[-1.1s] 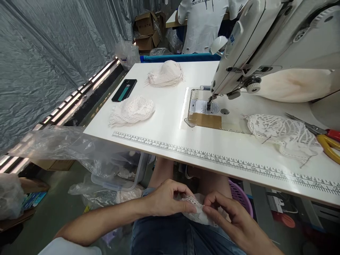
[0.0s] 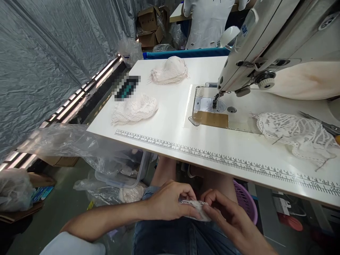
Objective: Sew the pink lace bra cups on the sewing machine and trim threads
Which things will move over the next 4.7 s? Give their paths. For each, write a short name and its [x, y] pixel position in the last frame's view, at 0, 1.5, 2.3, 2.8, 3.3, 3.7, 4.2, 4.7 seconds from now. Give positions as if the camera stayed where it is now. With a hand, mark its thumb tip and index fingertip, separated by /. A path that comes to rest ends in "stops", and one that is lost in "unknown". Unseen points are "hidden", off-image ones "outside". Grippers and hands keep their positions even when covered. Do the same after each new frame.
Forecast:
pale pink lace bra cup: [196, 210] [201, 208] [206, 212] [205, 215] [209, 212] [207, 209] [205, 211] [204, 208]
left hand: [205, 221]/[197, 206] [202, 207]/[190, 197] [207, 207]/[201, 205] [208, 217]/[199, 208] [218, 220]/[208, 205] [212, 209]/[203, 212] [212, 226]/[206, 205] [215, 221]/[205, 212]
right hand: [204, 204]/[204, 209] [211, 213]/[214, 223] [207, 211]/[213, 218] [212, 211]/[213, 218] [210, 210]/[212, 217] [209, 212]/[210, 218] [210, 213]/[209, 219] [208, 208]/[203, 203]

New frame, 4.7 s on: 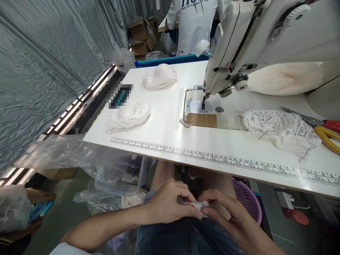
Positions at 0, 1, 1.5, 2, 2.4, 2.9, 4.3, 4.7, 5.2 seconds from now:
pale pink lace bra cup: [199, 208] [197, 209] [198, 211] [201, 205] [202, 205] [202, 207] [201, 204] [207, 209] [200, 199]
left hand: [208, 219]/[200, 212] [205, 217]/[201, 210] [204, 209]/[201, 208] [198, 198]/[193, 200] [200, 196]/[201, 201] [202, 198]/[201, 203] [196, 194]/[192, 195] [204, 204]/[203, 207] [208, 204]/[201, 199]
right hand: [203, 207]/[198, 203] [203, 207]/[207, 215] [202, 205]/[204, 213] [207, 207]/[207, 209] [208, 205]/[209, 199] [204, 199]/[204, 201] [212, 214]/[218, 223] [206, 211]/[211, 216] [205, 195]/[213, 208]

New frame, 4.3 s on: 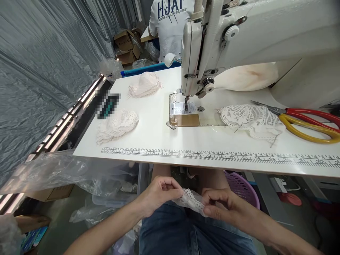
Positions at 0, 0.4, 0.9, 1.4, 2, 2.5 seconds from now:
pale pink lace bra cup: [191, 201] [196, 205] [190, 196] [166, 131] [171, 125] [175, 122]
left hand: [186, 192]/[183, 194] [193, 201]/[193, 204] [196, 200]/[192, 197] [182, 121]/[177, 123] [188, 115]/[183, 113] [186, 114]/[184, 115]
right hand: [201, 209]/[208, 217] [195, 206]/[201, 211] [193, 192]/[203, 203] [188, 124]/[197, 135] [199, 119]/[186, 120] [195, 120]/[187, 117]

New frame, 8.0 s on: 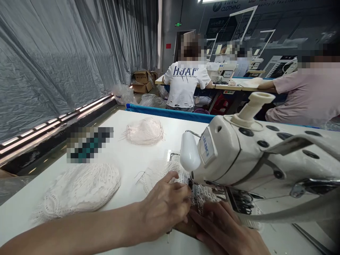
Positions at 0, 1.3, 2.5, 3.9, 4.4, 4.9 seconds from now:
pale pink lace bra cup: [173, 174] [168, 175] [167, 177] [170, 176] [167, 168] [154, 176]
left hand: [188, 207]/[184, 209] [193, 208]/[185, 209] [196, 209]/[186, 210] [183, 201]/[181, 210] [190, 198]/[181, 196] [172, 196]/[187, 194]
right hand: [203, 229]/[191, 210] [206, 218]/[197, 206] [203, 217]/[198, 199] unknown

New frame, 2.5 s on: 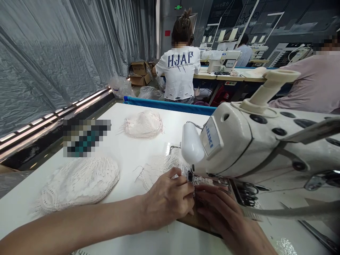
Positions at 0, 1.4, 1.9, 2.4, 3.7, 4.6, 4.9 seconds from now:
pale pink lace bra cup: [167, 170] [170, 168] [167, 161] [153, 170] [196, 193] [201, 191] [202, 192]
left hand: [196, 201]/[186, 201] [184, 193]/[182, 201] [191, 189]/[181, 188] [173, 188]/[187, 186] [182, 187]/[187, 187] [183, 196]/[182, 202] [183, 194]/[183, 200]

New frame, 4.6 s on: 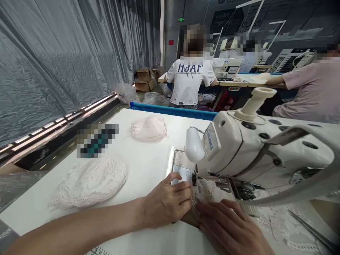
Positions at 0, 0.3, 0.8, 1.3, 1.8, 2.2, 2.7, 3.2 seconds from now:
pale pink lace bra cup: [205, 193] [205, 194] [208, 193] [213, 188] [213, 189] [211, 185] outside hidden
left hand: [187, 197]/[187, 203] [187, 195]/[187, 201] [187, 201]/[194, 201] [190, 193]/[198, 189] [186, 192]/[195, 189] [177, 183]/[188, 181] outside/[201, 245] unknown
right hand: [208, 224]/[197, 217] [210, 225]/[197, 218] [202, 230]/[197, 213] [199, 221]/[197, 188] [202, 231]/[199, 206] [203, 213]/[201, 192] outside unknown

